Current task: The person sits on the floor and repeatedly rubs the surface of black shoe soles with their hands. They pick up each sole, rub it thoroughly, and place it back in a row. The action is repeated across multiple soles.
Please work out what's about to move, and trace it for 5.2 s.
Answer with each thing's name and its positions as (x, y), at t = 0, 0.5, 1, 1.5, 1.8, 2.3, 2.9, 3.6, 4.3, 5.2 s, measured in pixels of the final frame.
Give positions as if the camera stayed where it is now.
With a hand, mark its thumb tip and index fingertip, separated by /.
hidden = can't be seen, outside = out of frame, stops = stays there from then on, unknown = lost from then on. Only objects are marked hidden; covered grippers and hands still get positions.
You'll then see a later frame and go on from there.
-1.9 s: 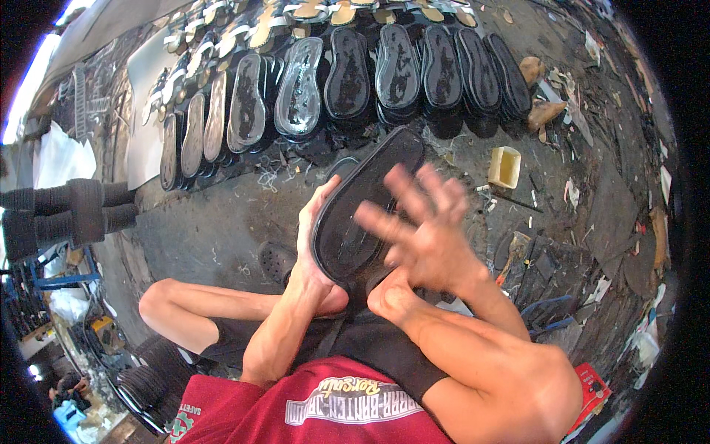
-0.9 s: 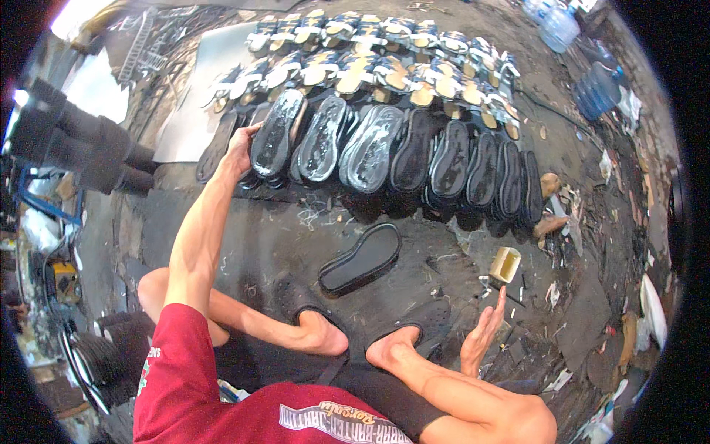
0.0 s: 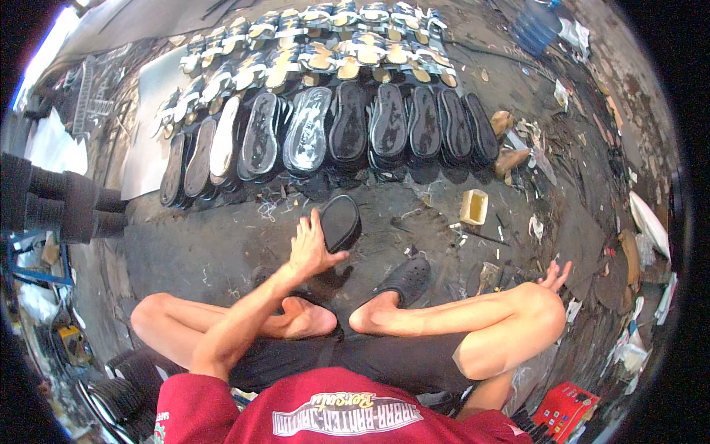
black shoe sole: (331, 228) (341, 225) (310, 261) (331, 245) (382, 234) (381, 193) (335, 211) (335, 245) (296, 257) (256, 178)
left hand: (344, 252)/(313, 210) (346, 246)/(322, 224) (313, 252)/(314, 245) (281, 206)/(339, 203) (319, 173)/(396, 167) (301, 164)/(346, 109) (286, 177)/(317, 120) (287, 155)/(356, 145) (272, 140)/(362, 152) (216, 130)/(300, 119)
right hand: (559, 267)/(567, 263) (475, 221)/(480, 210) (489, 208)/(482, 202) (580, 187)/(549, 174) (620, 153)/(567, 110) (412, 187)/(396, 108) unknown

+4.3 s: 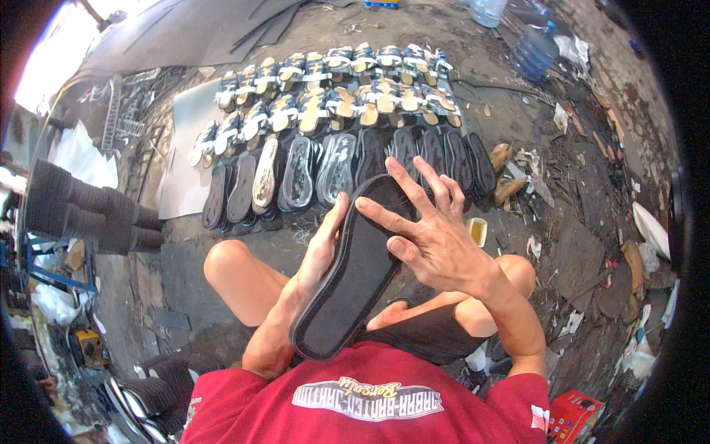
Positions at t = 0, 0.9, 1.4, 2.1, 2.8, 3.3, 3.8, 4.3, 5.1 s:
black shoe sole: (352, 266) (317, 220) (305, 217) (372, 217) (402, 215) (397, 230) (395, 230) (400, 232) (395, 247)
left hand: (332, 194)/(388, 202) (283, 178)/(345, 174) (283, 195)/(319, 184) (339, 205)/(372, 205) (371, 206)/(403, 201) (371, 216)/(397, 213) (371, 216)/(395, 208) (371, 214)/(395, 210) (351, 223)/(389, 214)
right hand: (387, 241)/(363, 209) (497, 175)/(480, 150) (477, 226)/(474, 225) (519, 228)/(486, 219) (416, 282)/(409, 233) (408, 265)/(400, 219) (393, 280)/(381, 240) (380, 297)/(360, 265) (395, 280)/(421, 211)

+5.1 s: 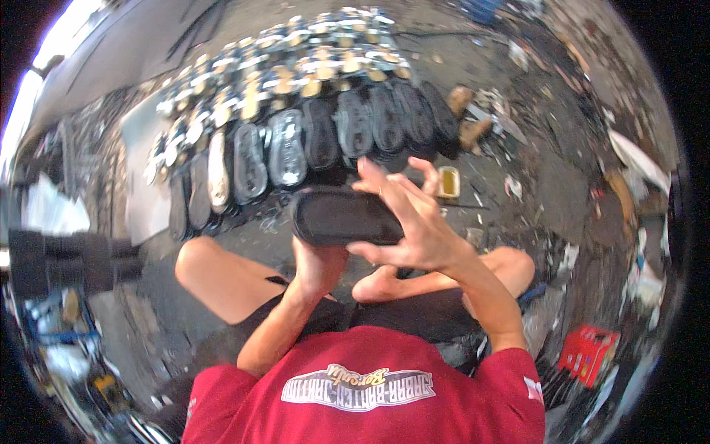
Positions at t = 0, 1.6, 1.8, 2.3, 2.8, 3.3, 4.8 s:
black shoe sole: (348, 218) (358, 228) (358, 231) (358, 230) (351, 246) (340, 250) (341, 213)
left hand: (296, 203)/(338, 183) (302, 186)/(327, 159) (306, 190)/(317, 152) (328, 189)/(332, 150) (321, 189)/(349, 164) (317, 181)/(350, 164) (314, 201)/(349, 194)
right hand: (357, 253)/(365, 172) (474, 176)/(412, 153) (375, 218)/(352, 166) (361, 211)/(353, 159) (366, 210)/(348, 167) (364, 226)/(341, 187) (468, 180)/(449, 185)

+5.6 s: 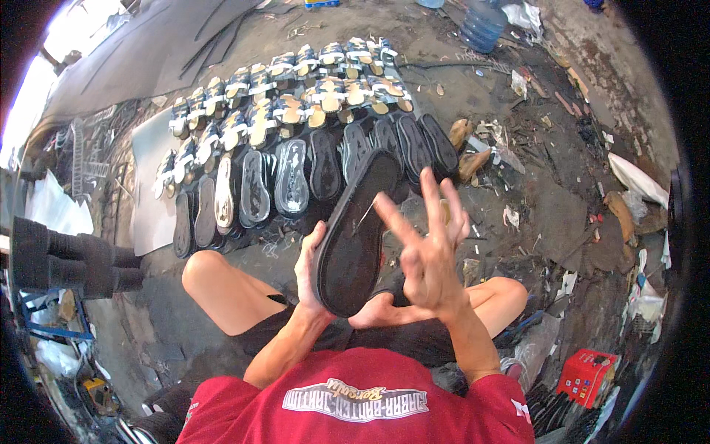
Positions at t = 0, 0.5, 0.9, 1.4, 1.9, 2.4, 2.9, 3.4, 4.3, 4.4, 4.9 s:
black shoe sole: (356, 233) (357, 239) (357, 241) (360, 249) (367, 249) (353, 236) (236, 202) (209, 214) (204, 210) stops
black shoe sole: hidden hidden hidden hidden hidden hidden (329, 260) (329, 260) (335, 257) (341, 255) (365, 246)
left hand: (315, 225)/(361, 215) (323, 223)/(362, 217) (320, 220)/(362, 215) (319, 224)/(353, 214) (323, 223)/(353, 215) (312, 219)/(349, 214) (187, 207)/(227, 181) (187, 218)/(194, 210) (345, 256)/(313, 231) (352, 268)/(317, 245) (378, 250)/(354, 236)
right hand: (393, 253)/(382, 200) (371, 254)/(359, 211) (361, 269)/(345, 231) (358, 291)/(329, 258) (362, 313)/(332, 290) (358, 299)/(342, 267) (490, 187)/(464, 155) (463, 223)/(451, 213) (435, 216)/(443, 208) (437, 216)/(444, 208) (450, 211)/(446, 209)

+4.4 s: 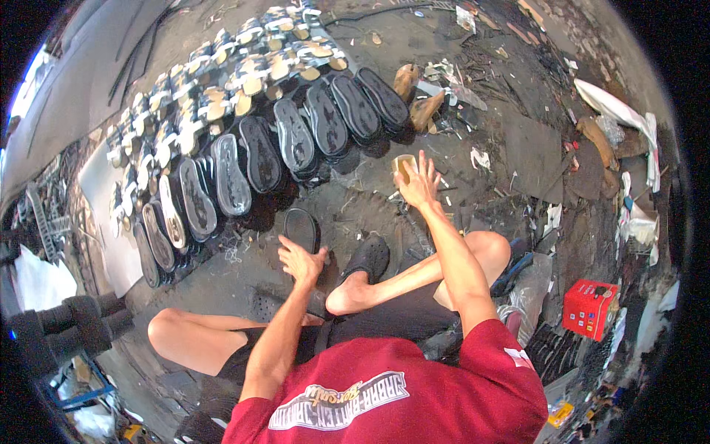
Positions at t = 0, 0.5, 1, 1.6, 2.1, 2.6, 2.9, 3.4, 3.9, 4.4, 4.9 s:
black shoe sole: (301, 241) (318, 231) (321, 242) (333, 255) (321, 267) (325, 279) (320, 294) (303, 299) (294, 299) (280, 282) (291, 257)
left hand: (318, 249)/(275, 236) (336, 229)/(308, 219) (279, 221)/(316, 209) (282, 218)/(320, 183) (278, 238)/(305, 198) (284, 231)/(326, 210) (277, 220)/(328, 207) (272, 216)/(323, 209) (262, 212)/(318, 202) (226, 203)/(285, 177) (255, 238)/(296, 226)
right hand: (394, 172)/(401, 162) (407, 164)/(403, 161) (427, 166)/(408, 174) (369, 223)/(346, 160) unknown

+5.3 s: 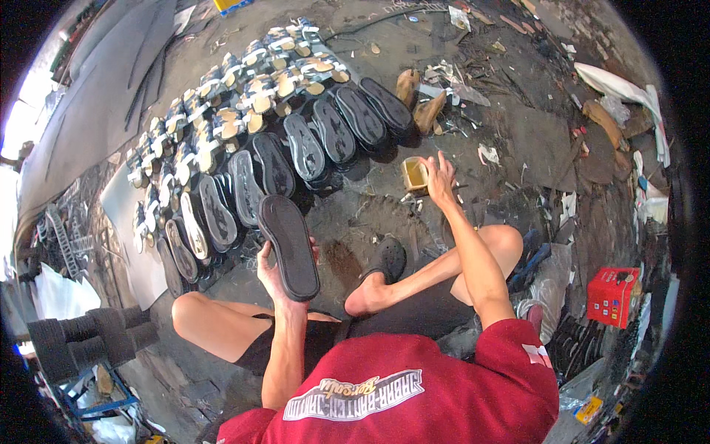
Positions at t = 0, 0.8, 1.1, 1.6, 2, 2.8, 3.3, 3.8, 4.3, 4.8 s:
black shoe sole: (290, 246) (309, 225) (312, 234) (307, 234) (308, 236) (311, 276) (292, 263) (310, 277) (304, 297) (299, 296)
left hand: (269, 238)/(300, 225) (280, 228)/(299, 211) (286, 230)/(309, 212) (282, 230)/(301, 214) (283, 231)/(301, 216) (295, 245)/(320, 227) (225, 257)/(240, 204) (249, 240)/(269, 195) (254, 229)/(293, 205) (255, 225)/(287, 206)
right hand: (433, 163)/(431, 162) (328, 278)/(313, 229) (332, 246)/(313, 196) (322, 281)/(300, 241) (322, 297)/(292, 268) (339, 302)/(295, 283) (288, 287)/(271, 220) (289, 264)/(266, 219) (302, 257)/(275, 221) (304, 287)/(275, 250)

